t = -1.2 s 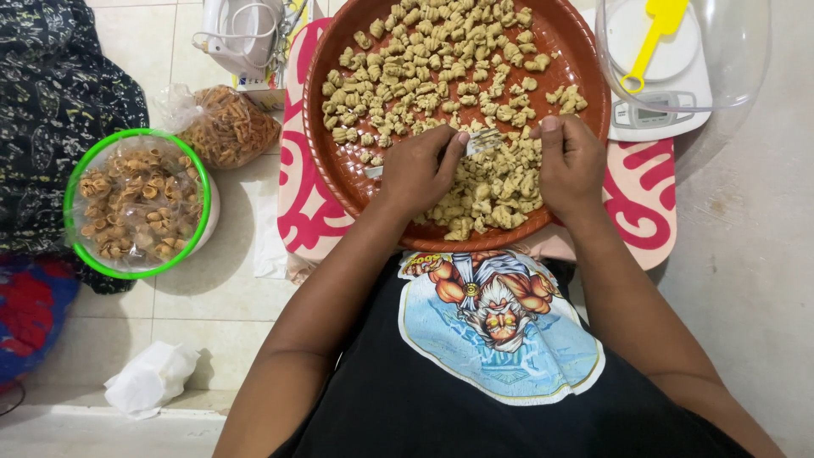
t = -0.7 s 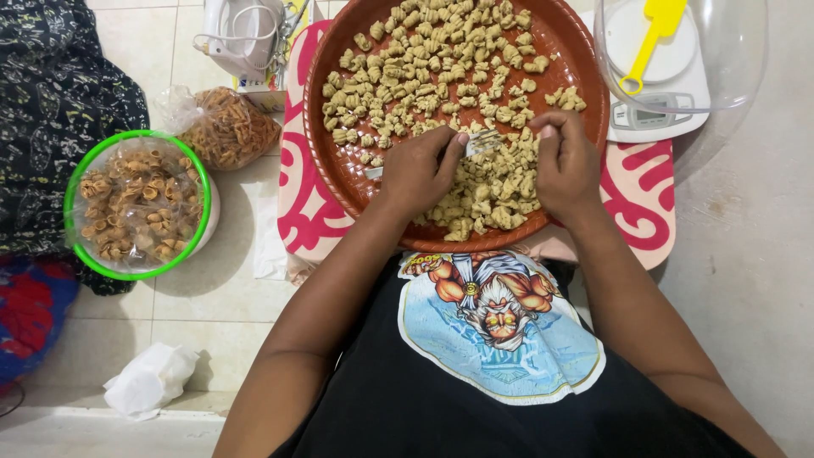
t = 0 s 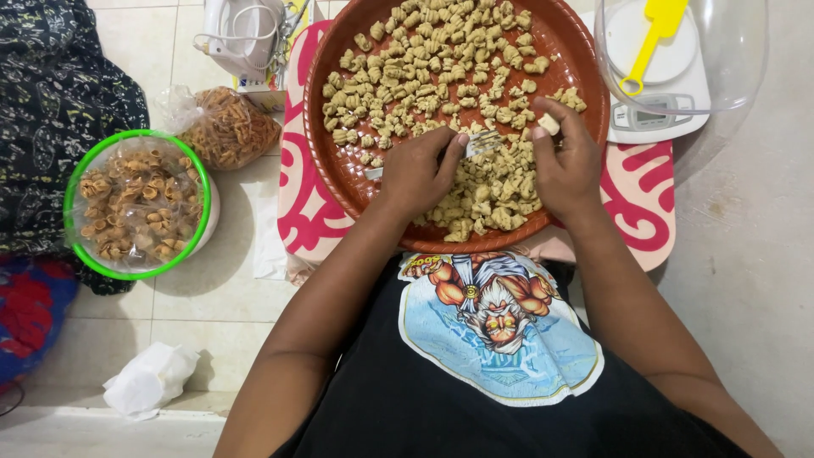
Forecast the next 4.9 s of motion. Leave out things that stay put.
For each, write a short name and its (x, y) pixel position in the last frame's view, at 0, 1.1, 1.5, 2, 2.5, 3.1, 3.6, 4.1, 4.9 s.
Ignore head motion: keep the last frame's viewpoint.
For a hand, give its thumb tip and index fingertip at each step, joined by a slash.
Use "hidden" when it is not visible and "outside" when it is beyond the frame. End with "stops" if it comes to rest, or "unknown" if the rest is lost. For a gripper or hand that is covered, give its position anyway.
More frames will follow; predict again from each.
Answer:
small pale dough piece: (548, 123) (524, 135) (520, 138) (543, 138) (533, 132) (521, 126) (520, 133) (532, 128) (517, 132)
right hand: (545, 130)/(538, 100) (513, 136)/(519, 133) (511, 144)/(521, 134) (529, 131)/(533, 146) (541, 119)/(529, 133) (522, 138)/(521, 113) (515, 137)/(520, 124) (531, 131)/(527, 141) (522, 137)/(519, 116)

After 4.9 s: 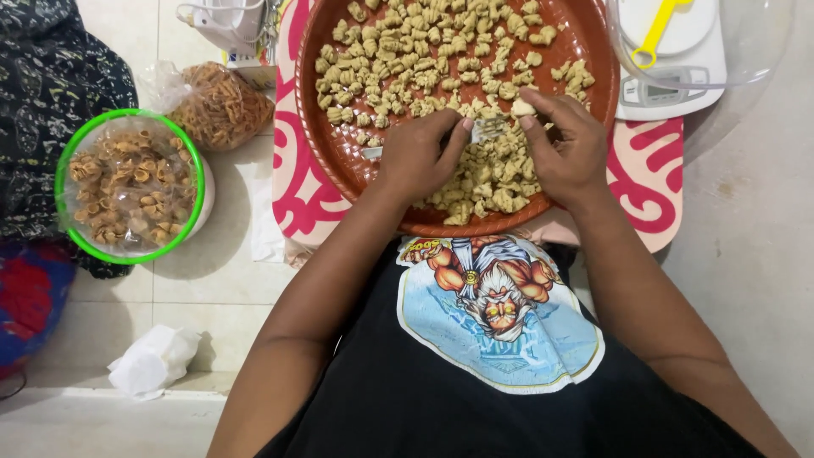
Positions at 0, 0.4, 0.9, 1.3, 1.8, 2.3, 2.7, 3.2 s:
metal fork: (480, 130) (479, 136) (473, 138) (460, 133) (455, 137) (461, 130) (467, 129) (472, 134)
small pale dough piece: (521, 108) (487, 124) (482, 131) (484, 131) (488, 131) (481, 123) (489, 125) hidden
left hand: (467, 126)/(459, 135) (468, 130)/(462, 135) (463, 129)/(458, 140) (476, 132)/(459, 149) (477, 134)/(472, 138) (465, 129)/(469, 123) (475, 137)/(474, 131) (484, 144)/(479, 138)
right hand: (526, 113)/(523, 91) (498, 135)/(486, 121) (481, 140)/(483, 130) (484, 141)/(485, 129) (493, 133)/(487, 107) (498, 118)/(487, 106) (481, 137)/(479, 109) (499, 145)/(500, 137)

